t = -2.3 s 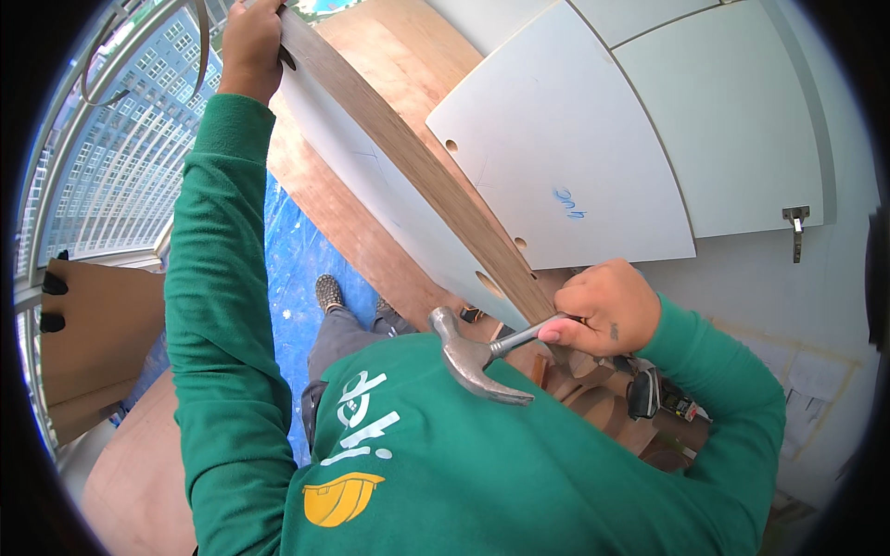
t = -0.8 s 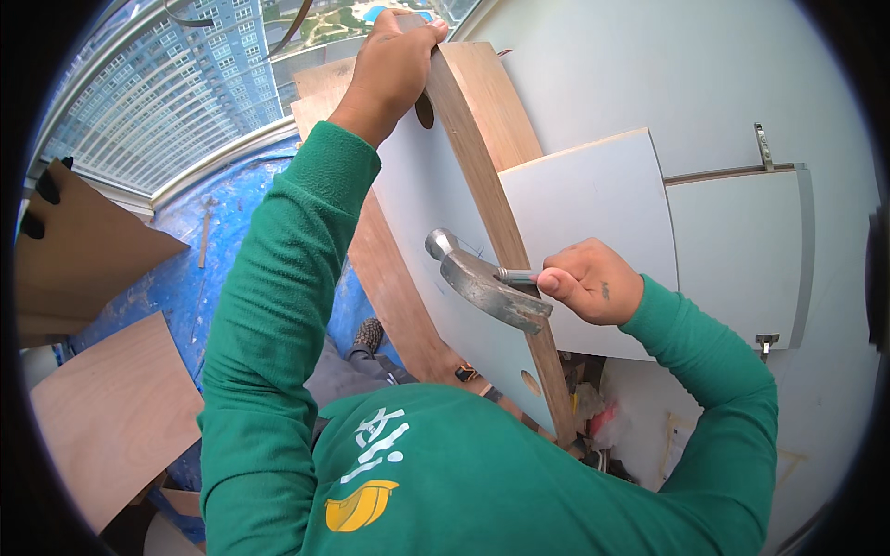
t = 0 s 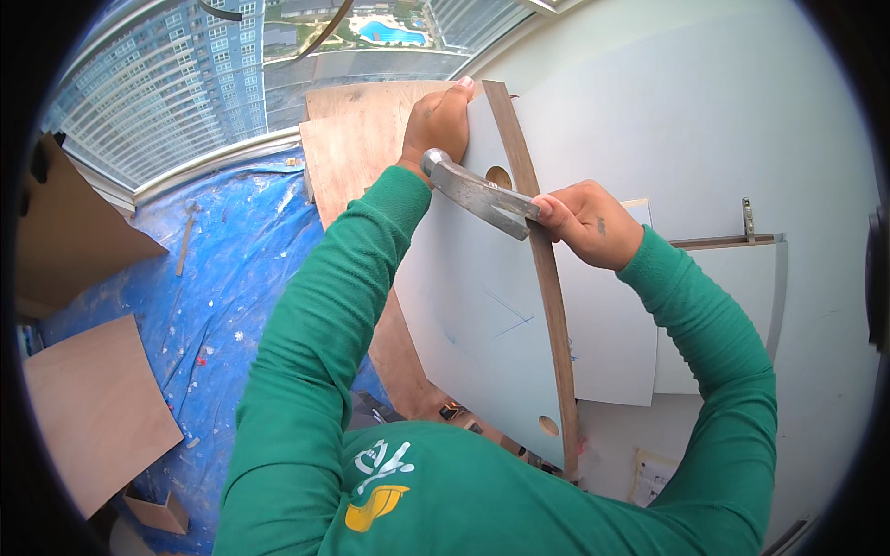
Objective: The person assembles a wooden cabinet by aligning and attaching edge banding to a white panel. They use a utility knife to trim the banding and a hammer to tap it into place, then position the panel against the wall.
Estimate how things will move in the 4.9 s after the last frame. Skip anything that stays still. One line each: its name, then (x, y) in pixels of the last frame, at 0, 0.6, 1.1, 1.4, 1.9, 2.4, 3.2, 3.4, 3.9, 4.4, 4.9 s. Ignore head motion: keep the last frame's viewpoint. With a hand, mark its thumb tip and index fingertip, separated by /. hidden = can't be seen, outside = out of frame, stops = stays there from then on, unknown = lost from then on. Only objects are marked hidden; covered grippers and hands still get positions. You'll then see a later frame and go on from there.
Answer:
white cabinet panel with wood-grain edge banding: (487, 292) (489, 289) (489, 290) (487, 288) (488, 290) (490, 289) (475, 283) (461, 290) (462, 310) (455, 334) (454, 331)
claw hammer with blue grip: (508, 206) (478, 81) (469, 57) (517, 142) (542, 275) (514, 183) (588, 401) (620, 431) (516, 459) (507, 450) (488, 426)
left hand: (459, 78)/(468, 118) (470, 104)/(476, 107) (465, 93)/(471, 121) (465, 99)/(469, 105) (466, 86)/(466, 114) (470, 95)/(469, 102) (452, 73)/(457, 94) (439, 64)/(448, 88) (488, 128)/(432, 61) (493, 176)/(486, 122) (506, 174)/(468, 181)
right hand: (529, 203)/(540, 239) (499, 95)/(517, 153) (494, 72)/(510, 136) (533, 151)/(547, 213) (554, 272)/(569, 300) (535, 187)/(548, 238) (597, 393)/(577, 415) (629, 429)/(589, 447) (517, 448)/(496, 464) (495, 441)/(484, 450) (474, 428)/(476, 426)

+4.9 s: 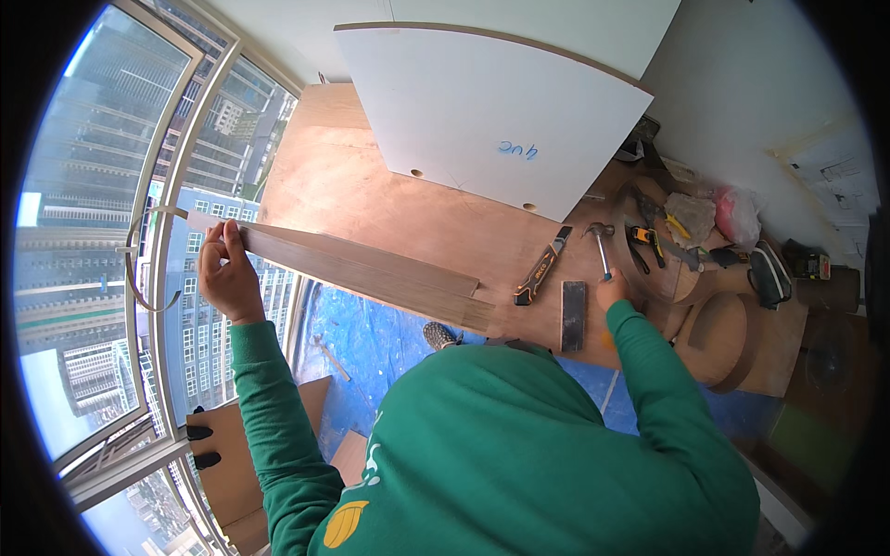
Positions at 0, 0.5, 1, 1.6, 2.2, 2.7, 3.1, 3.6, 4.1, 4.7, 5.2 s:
white cabinet panel with wood-grain edge banding: (362, 274) (363, 266) (373, 264) (401, 236) (391, 289) (370, 330) (347, 306) (347, 265) (351, 241) (349, 237) (349, 232)
claw hammer with blue grip: (606, 267) (609, 261) (600, 285) stops
left hand: (229, 223)/(231, 247) (250, 229)/(233, 215) (296, 256)/(240, 210) (307, 228)/(310, 214) (294, 256)/(295, 262) (279, 270)/(287, 273) (265, 257)/(268, 269) (270, 228)/(262, 238) unknown
right hand: (603, 278)/(608, 272) (608, 269)/(616, 258) (503, 308)/(499, 271) (486, 293)/(499, 286) (488, 364)/(504, 353) (458, 349)/(498, 320) (433, 325)/(454, 296) (455, 278)/(445, 270) (490, 255)/(475, 254) (473, 250)/(461, 256) (471, 248)/(460, 255)

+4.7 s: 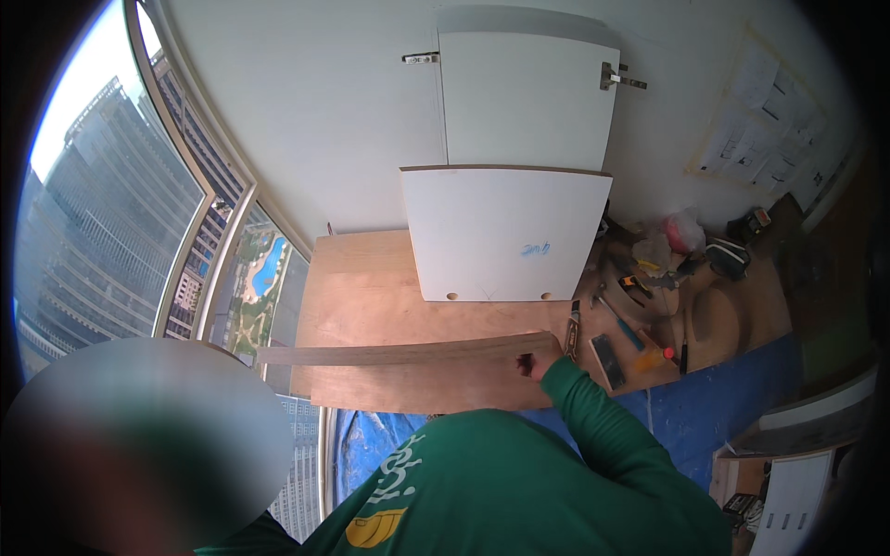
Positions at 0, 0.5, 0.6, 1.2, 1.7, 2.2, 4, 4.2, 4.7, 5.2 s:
white cabinet panel with wood-grain edge banding: (417, 354) (416, 351) (414, 349) hidden hidden hidden (431, 355) (429, 351) (430, 339) (477, 328)
left hand: (180, 352)/(142, 298) (206, 342)/(172, 282) (217, 337)/(187, 274) (323, 197)/(320, 131) (255, 247)/(231, 175) (216, 273)/(184, 207) (413, 126)/(379, 86) (466, 169)/(432, 107) (456, 344)/(470, 310) (479, 330)/(478, 308)
right hand: (526, 333)/(518, 340) (523, 333)/(517, 341) (523, 333)/(516, 340) (523, 333)/(516, 340) (524, 329)/(517, 335) (523, 334)/(515, 340) (537, 331)/(529, 344) (529, 331)/(520, 339) (537, 321)/(530, 338) (555, 355)/(573, 349)

